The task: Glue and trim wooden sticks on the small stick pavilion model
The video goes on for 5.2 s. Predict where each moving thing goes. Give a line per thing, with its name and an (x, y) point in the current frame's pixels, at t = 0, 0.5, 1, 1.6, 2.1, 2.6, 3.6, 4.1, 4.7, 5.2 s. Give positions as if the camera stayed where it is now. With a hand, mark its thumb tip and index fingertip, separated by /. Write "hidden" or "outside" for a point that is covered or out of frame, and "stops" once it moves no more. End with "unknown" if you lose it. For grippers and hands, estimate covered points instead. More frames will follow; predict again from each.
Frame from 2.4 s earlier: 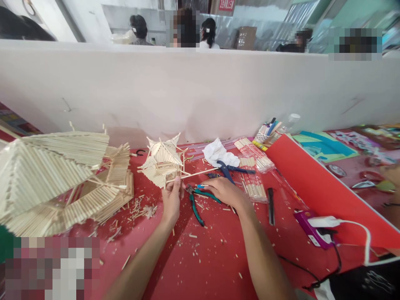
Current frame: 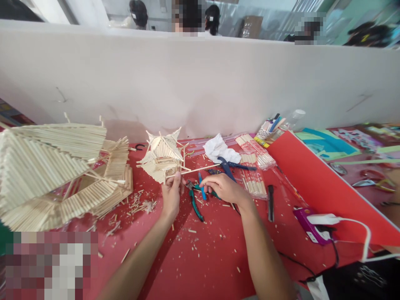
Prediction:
right hand: (206, 183)/(200, 190) (202, 185)/(209, 197) (204, 183)/(195, 186) (209, 179)/(202, 183) (213, 177)/(211, 183) (212, 181)/(205, 181) (210, 179)/(206, 181) (209, 182)/(210, 181) (210, 183)/(206, 182) (211, 178)/(223, 184)

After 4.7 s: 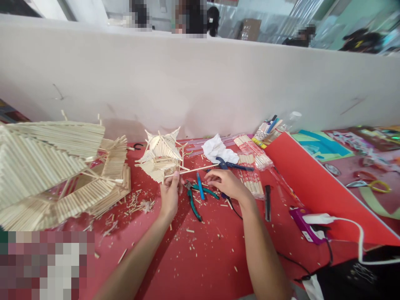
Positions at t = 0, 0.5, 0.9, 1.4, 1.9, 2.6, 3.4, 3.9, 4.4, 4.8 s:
light blue pen: (200, 186) (200, 186) (200, 186) (200, 186) (200, 186) (200, 186) (201, 181) (198, 179) stops
right hand: (208, 183)/(205, 181) (210, 178)/(221, 184) (211, 176)/(226, 181) (212, 176)/(225, 180) (211, 173)/(210, 179) (206, 178)/(210, 187) (203, 187)/(200, 179) (199, 181)/(198, 182) (197, 180)/(197, 180) (195, 179)/(197, 178)

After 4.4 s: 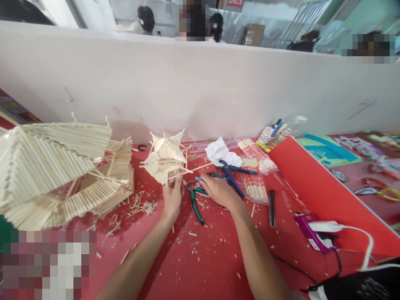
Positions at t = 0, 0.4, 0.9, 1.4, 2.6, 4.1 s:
light blue pen: (200, 180) (200, 179) (202, 180) (204, 186) (200, 186) (229, 182)
right hand: (200, 183)/(200, 183) (199, 182)/(200, 181) (206, 183)/(200, 179) (202, 186)/(194, 182) (196, 185)/(187, 175) (219, 177)/(218, 178)

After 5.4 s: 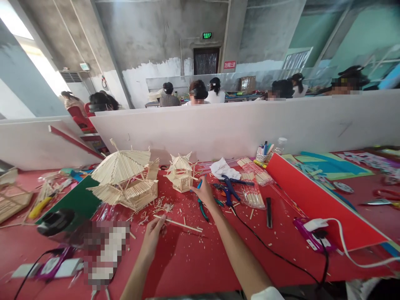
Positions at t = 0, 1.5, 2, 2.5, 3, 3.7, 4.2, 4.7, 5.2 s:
long wooden stick: (178, 223) (178, 198) (178, 201) (179, 208) (190, 211) (188, 227) (184, 231) (178, 226) (177, 225)
light blue pen: (199, 185) (203, 186) (196, 189) (212, 201) (201, 201) (201, 198) (200, 198) stops
left hand: (165, 216)/(167, 224) (169, 195)/(171, 201) (169, 196)/(172, 200) (170, 197)/(173, 202) (188, 210)/(190, 206) (188, 209)/(188, 211) (191, 211)/(190, 214) (190, 209)/(189, 215) (189, 209)/(191, 212)
right hand: (193, 186)/(198, 181) (200, 191)/(199, 187) (192, 193)/(194, 186) (203, 205)/(209, 200) (191, 207)/(199, 203) (199, 197)/(192, 199) (196, 197)/(199, 196) (195, 198)/(198, 197) (193, 199)/(195, 200)

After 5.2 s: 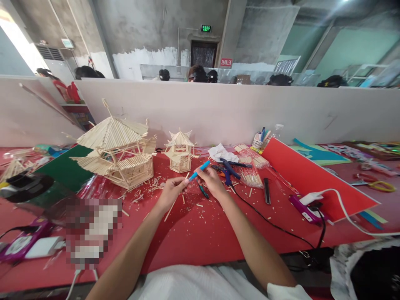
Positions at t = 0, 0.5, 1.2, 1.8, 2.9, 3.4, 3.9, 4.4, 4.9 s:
long wooden stick: (176, 197) (175, 198) (175, 197) (175, 191) (226, 227) (180, 189) (180, 196) (175, 195) (180, 195)
light blue pen: (199, 171) (201, 172) (205, 175) (205, 177) (211, 173) (216, 172) (215, 172) (211, 174) (193, 190)
left hand: (191, 181)/(191, 186) (192, 180)/(192, 185) (191, 180)/(189, 184) (190, 178)/(188, 186) (221, 227)/(218, 236) (186, 168)/(190, 161) (188, 174)/(190, 171) stops
right hand: (194, 170)/(196, 174) (191, 177)/(192, 179) (196, 172)/(190, 179) (195, 173)/(187, 179) (203, 168)/(198, 174) (206, 164)/(200, 176) (209, 163)/(200, 180) (200, 170)/(198, 177) (191, 181)/(190, 179)

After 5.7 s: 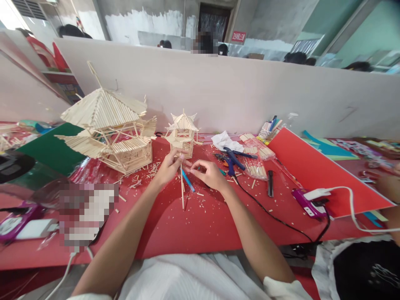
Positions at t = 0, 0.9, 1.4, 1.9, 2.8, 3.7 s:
long wooden stick: (182, 181) (196, 162) (206, 157) (203, 157) (202, 156) (215, 171)
dark blue cutting shears: (233, 154) (233, 154) (233, 154) (233, 153) (258, 138) (227, 146)
left hand: (188, 155)/(188, 154) (176, 149)/(174, 150) (192, 161)/(193, 165) (190, 161)/(190, 168) (189, 161)/(190, 165) (194, 165)/(196, 168)
right hand: (190, 170)/(191, 172) (197, 169)/(195, 163) (211, 154)/(210, 155) (232, 155)/(235, 151) (247, 141)/(247, 151) (224, 153)/(221, 159)

